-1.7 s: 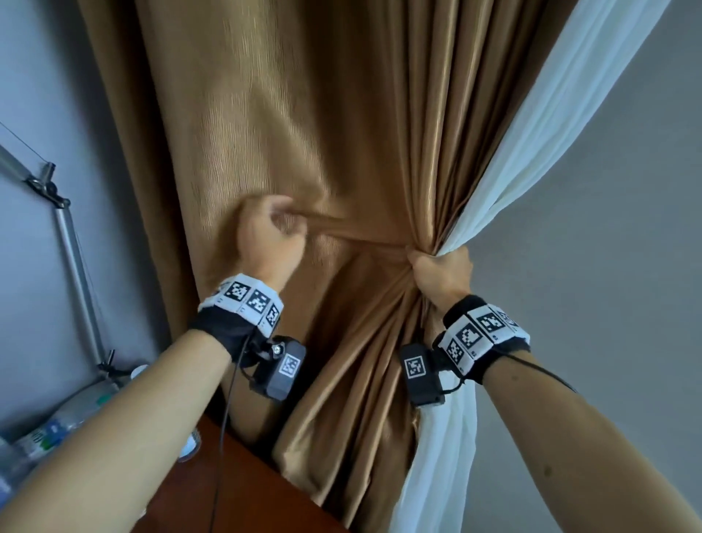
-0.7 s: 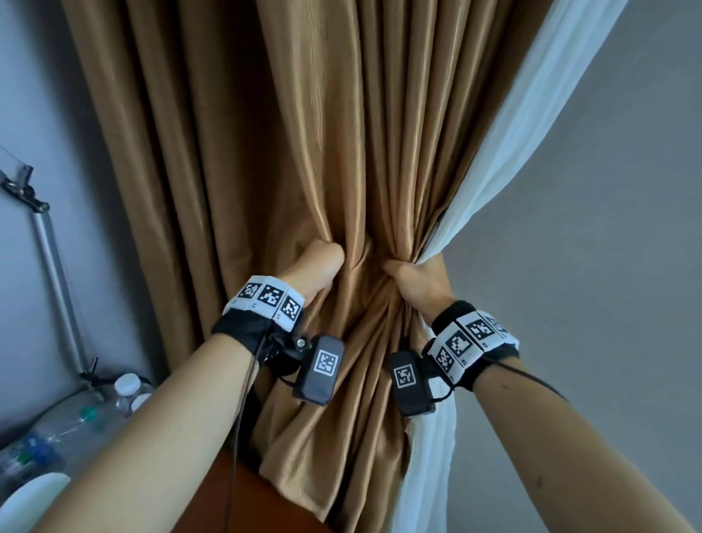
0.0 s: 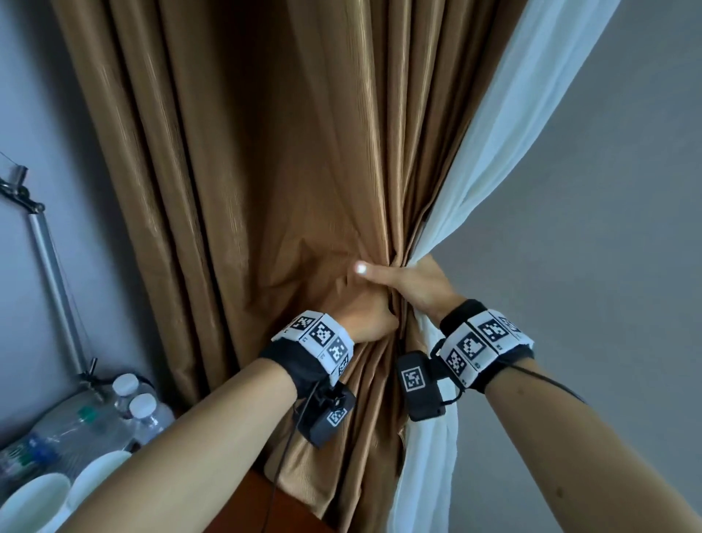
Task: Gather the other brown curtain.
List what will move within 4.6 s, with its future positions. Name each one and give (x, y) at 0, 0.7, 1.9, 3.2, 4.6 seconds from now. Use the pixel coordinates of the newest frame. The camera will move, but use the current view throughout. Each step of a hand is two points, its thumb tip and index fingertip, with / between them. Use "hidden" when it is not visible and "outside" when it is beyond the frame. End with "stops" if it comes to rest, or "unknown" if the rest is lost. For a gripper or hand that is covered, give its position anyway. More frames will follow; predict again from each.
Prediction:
brown satin curtain: (329, 198) (332, 186) (319, 186) (335, 185) (336, 202)
white sheer curtain: (466, 192) (469, 175) (455, 180) (464, 185) (453, 193)
left hand: (395, 310)/(382, 262) (315, 204)/(273, 207) (362, 259)/(352, 263) (343, 218)/(340, 234) (317, 211)/(320, 219)
right hand: (354, 261)/(377, 243) (379, 237)/(408, 240) (371, 236)/(390, 219) (357, 237)/(385, 221) (367, 235)/(397, 239)

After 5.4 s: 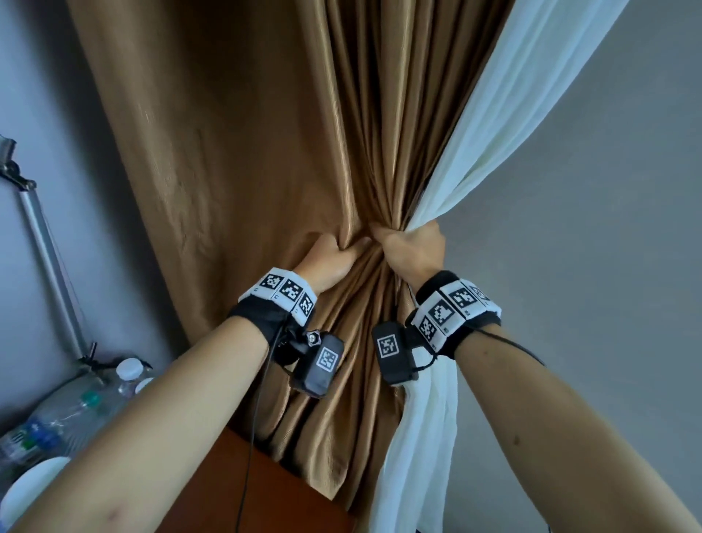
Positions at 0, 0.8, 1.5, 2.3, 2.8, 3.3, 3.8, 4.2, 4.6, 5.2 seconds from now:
brown satin curtain: (346, 187) (362, 176) (334, 178) (342, 185) (363, 184) (360, 197) (375, 196) (371, 200) (366, 195) (351, 183)
white sheer curtain: (461, 176) (476, 169) (447, 171) (461, 170) (446, 165) (456, 179) (465, 182) (459, 183) (451, 183) (411, 195)
left hand: (371, 235)/(356, 238) (368, 221)/(353, 204) (363, 256)/(366, 228) (274, 200)/(265, 189) (338, 219)/(345, 218) (351, 227)/(342, 224) (359, 236)/(367, 218) (351, 232)/(363, 231) (360, 214)/(323, 190) (396, 204)/(312, 173)
right hand: (375, 221)/(407, 209) (372, 217)/(404, 205) (360, 204)/(404, 199) (360, 216)/(396, 205) (334, 214)/(394, 194) (361, 220)/(402, 205) (362, 223)/(394, 204) (352, 225)/(378, 201) (353, 215)/(389, 194) (367, 272)/(349, 244)

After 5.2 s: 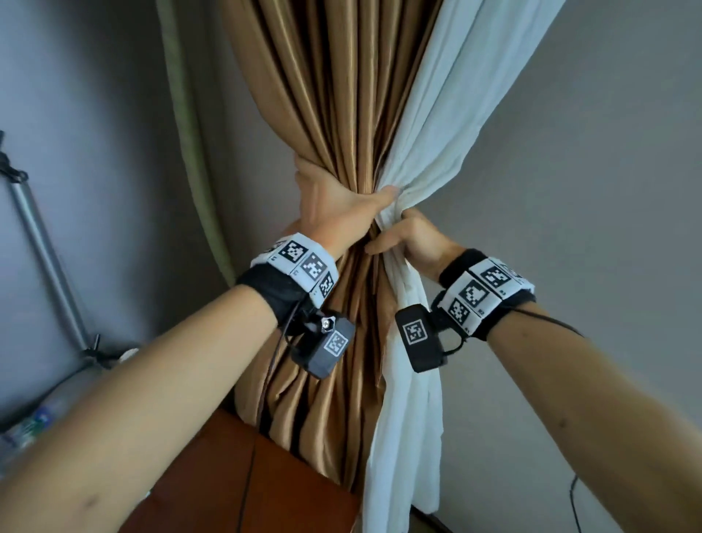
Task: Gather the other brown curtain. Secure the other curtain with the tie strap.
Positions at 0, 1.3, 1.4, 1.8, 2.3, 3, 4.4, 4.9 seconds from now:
brown satin curtain: (349, 165) (320, 111) (319, 111) (328, 114) (323, 113) (293, 109) (234, 130) (245, 129)
white sheer curtain: (411, 176) (377, 297) (378, 300) (381, 327) (383, 214) (350, 206) (300, 167) (310, 163)
brown tie strap: hidden hidden hidden hidden (409, 258) (391, 246) hidden hidden
left hand: (396, 186)/(308, 157) (356, 168)/(304, 138) (356, 169)/(303, 138) (365, 169)/(313, 145) (359, 171)/(311, 145) (337, 169)/(279, 137) (322, 186)/(267, 151) unknown
right hand: (367, 257)/(347, 229) (350, 245)/(377, 231) (350, 246)/(379, 232) (341, 275)/(366, 242) (417, 251)/(402, 260) (457, 240)/(435, 235) unknown

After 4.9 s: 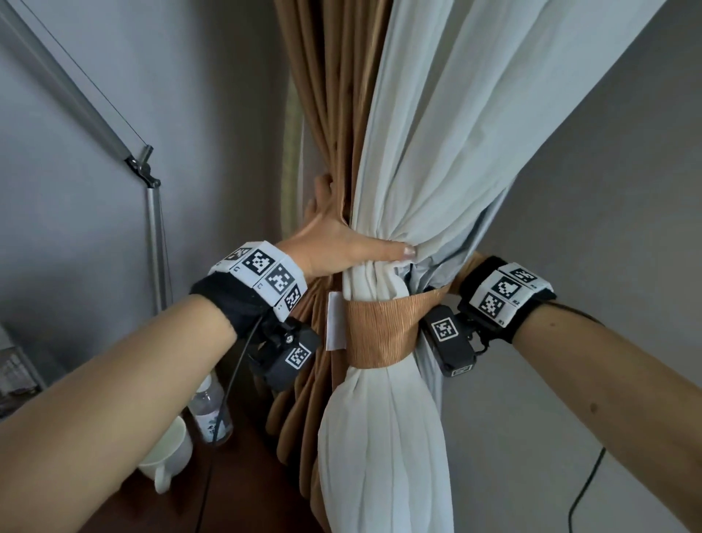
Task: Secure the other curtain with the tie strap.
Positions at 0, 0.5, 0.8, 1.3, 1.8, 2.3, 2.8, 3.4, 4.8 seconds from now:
brown satin curtain: (326, 175) (332, 177) (359, 213) (380, 235) (400, 231) (400, 232) (383, 233) (365, 243) (375, 250)
white sheer curtain: (382, 216) (389, 217) (441, 243) (487, 248) (490, 237) (515, 215) (493, 206) (478, 207) (451, 250)
brown tie strap: hidden (391, 318) (417, 313) (439, 336) (388, 284) (346, 240) (319, 238) (305, 240) (393, 300)

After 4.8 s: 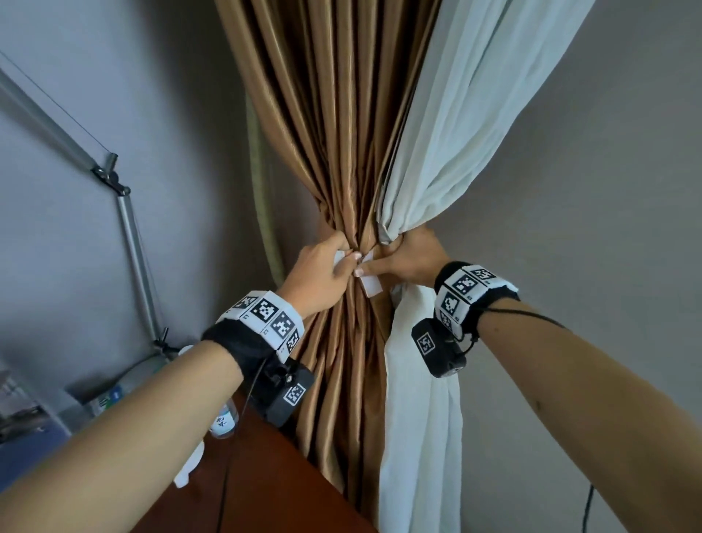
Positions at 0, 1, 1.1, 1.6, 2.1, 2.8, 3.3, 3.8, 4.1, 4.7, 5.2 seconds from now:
brown satin curtain: (351, 214) (356, 184) stops
white sheer curtain: (417, 203) (414, 188) stops
brown tie strap: (375, 269) (388, 239) (385, 242) (391, 233) (393, 232) (403, 233) stops
left hand: (355, 253)/(342, 264) (364, 225)/(358, 246) (367, 223)/(359, 244) (365, 222)/(361, 239) (390, 225)/(360, 229) (387, 225)/(378, 225) (380, 228)/(376, 239) (391, 229)/(376, 244) (394, 220)/(381, 232) (385, 239)/(379, 238) (389, 231)/(380, 232)
right hand: (349, 270)/(377, 226) (392, 238)/(419, 213) (390, 254)/(391, 241) (364, 260)/(369, 258) (376, 254)/(378, 268) (374, 259)/(382, 269) (369, 263)/(374, 277) (370, 263)/(373, 276) (389, 261)/(398, 269) (376, 258)/(388, 264) (385, 262)/(389, 268)

